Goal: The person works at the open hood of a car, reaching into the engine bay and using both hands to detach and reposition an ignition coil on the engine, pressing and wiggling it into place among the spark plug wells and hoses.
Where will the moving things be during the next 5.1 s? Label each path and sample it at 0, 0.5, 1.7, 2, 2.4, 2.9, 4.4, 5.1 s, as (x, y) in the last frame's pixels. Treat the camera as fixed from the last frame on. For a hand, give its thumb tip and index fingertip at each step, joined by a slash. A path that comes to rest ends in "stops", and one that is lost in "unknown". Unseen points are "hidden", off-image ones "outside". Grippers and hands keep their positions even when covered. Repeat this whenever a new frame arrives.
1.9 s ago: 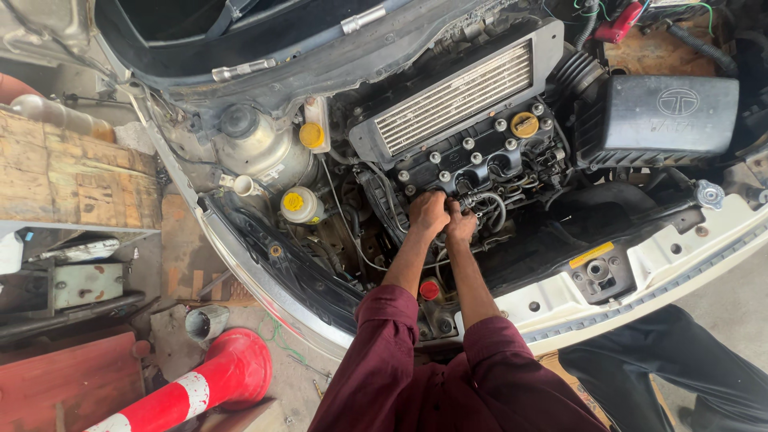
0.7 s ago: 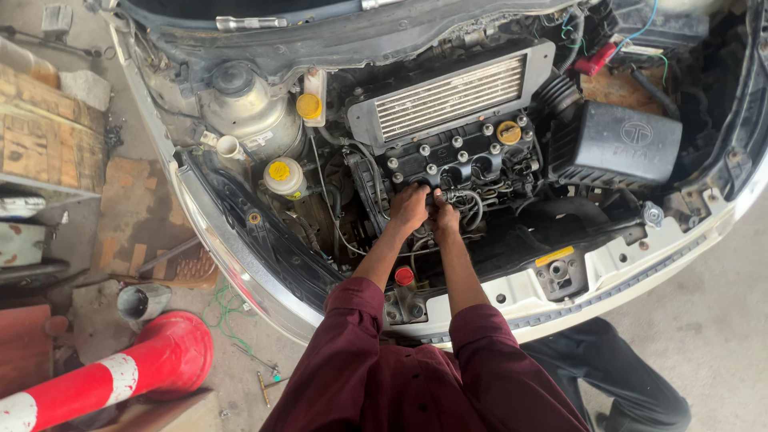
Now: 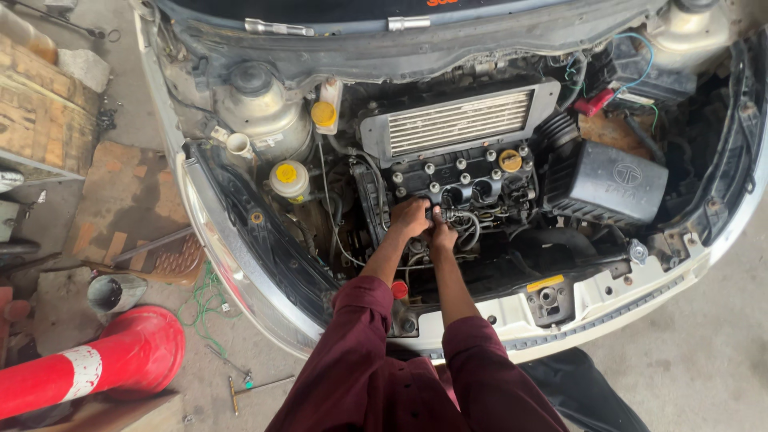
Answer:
right hand: (436, 199)/(431, 209) (439, 204)/(430, 209) (434, 202)/(426, 211) (431, 199)/(425, 217) (447, 221)/(457, 213) (440, 230)/(441, 200) (428, 232)/(439, 199) (434, 224)/(433, 197)

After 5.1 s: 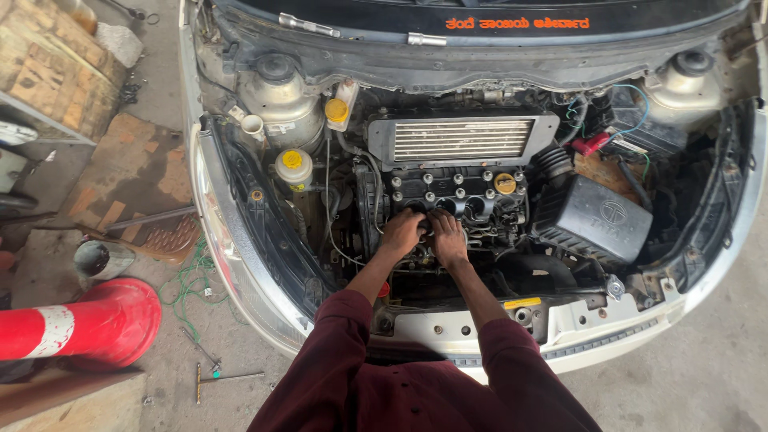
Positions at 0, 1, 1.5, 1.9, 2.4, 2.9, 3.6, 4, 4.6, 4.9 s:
right hand: (426, 236)/(428, 209) (424, 232)/(431, 217) (419, 239)/(436, 210) (428, 222)/(435, 216) (426, 232)/(439, 224) (426, 235)/(437, 225) (428, 227)/(433, 214) (427, 238)/(428, 217) (424, 244)/(428, 224) (424, 240)/(429, 227)

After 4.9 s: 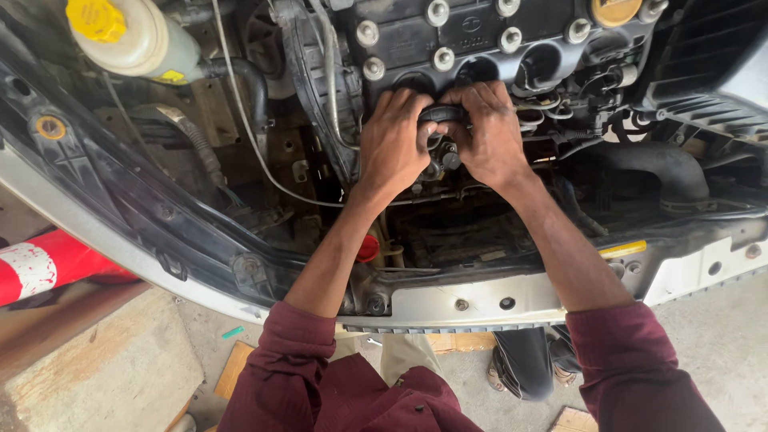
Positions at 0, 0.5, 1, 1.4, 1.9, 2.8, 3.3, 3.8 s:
right hand: (439, 127)/(447, 102) (437, 121)/(448, 105) (437, 133)/(444, 100) (446, 136)/(447, 98) (440, 133)/(445, 98) (448, 117)/(455, 99) (453, 124)/(453, 95) (454, 126)/(448, 94)

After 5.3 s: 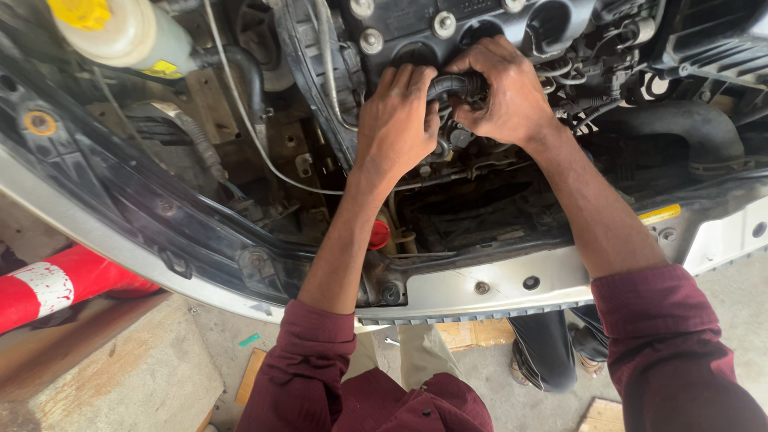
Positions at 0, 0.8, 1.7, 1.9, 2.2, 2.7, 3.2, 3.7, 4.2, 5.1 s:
black bulb-shaped engine part with hose (ignition coil): (446, 86) (441, 98) (447, 107) (440, 102) (443, 83) (448, 87) (449, 84) (455, 79) (457, 80) (450, 89)
left hand: (430, 106)/(428, 76) (440, 121)/(425, 88) (425, 108)/(436, 96) (437, 117)/(433, 93) (441, 105)/(433, 72) (431, 107)/(432, 76) (432, 108)/(432, 78) (427, 114)/(433, 90) (439, 115)/(436, 89) (363, 232)/(364, 197)
right hand: (465, 103)/(457, 75) (451, 114)/(451, 78) (455, 111)/(452, 96) (449, 105)/(457, 87) (470, 94)/(491, 56) (455, 110)/(455, 76) (445, 115)/(460, 83) (448, 118)/(465, 95) (450, 113)/(466, 88) (368, 258)/(408, 231)

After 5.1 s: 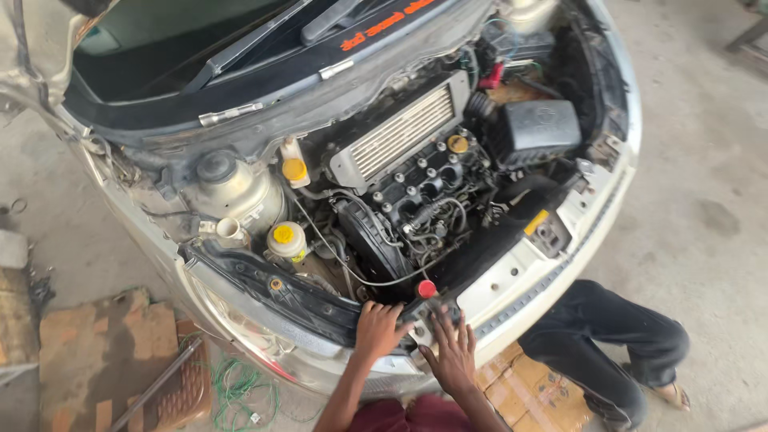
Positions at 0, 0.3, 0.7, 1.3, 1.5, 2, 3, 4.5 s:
left hand: (413, 319)/(403, 299) (407, 314)/(397, 306) (404, 310)/(393, 306) (403, 293)/(387, 300) (401, 288)/(387, 297) (399, 292)/(385, 294) (440, 263)/(432, 249) (440, 259)/(441, 253)
right hand: (424, 343)/(438, 307) (420, 351)/(434, 311) (422, 360)/(430, 313) (421, 303)/(427, 289) (420, 296)/(426, 280) (421, 298)/(426, 282) (469, 231)/(454, 241) (424, 255)/(414, 268)

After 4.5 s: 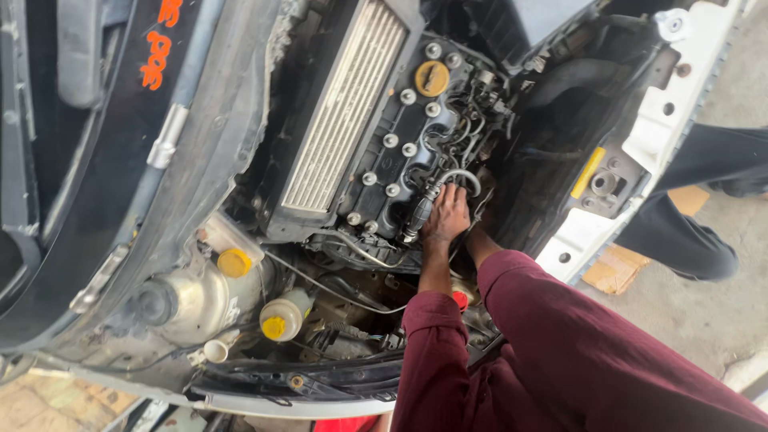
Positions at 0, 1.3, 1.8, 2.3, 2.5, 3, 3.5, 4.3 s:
left hand: (462, 201)/(461, 193) (473, 201)/(472, 189) (483, 191)/(480, 173) (487, 198)/(483, 175) (486, 198)/(483, 176) (481, 201)/(481, 179) (475, 198)/(475, 179) (479, 301)/(453, 274)
right hand: (441, 186)/(436, 197) (453, 188)/(443, 201) (464, 181)/(454, 196) (467, 182)/(456, 197) (466, 182)/(455, 198) (464, 183)/(453, 198) (450, 175)/(439, 193) unknown

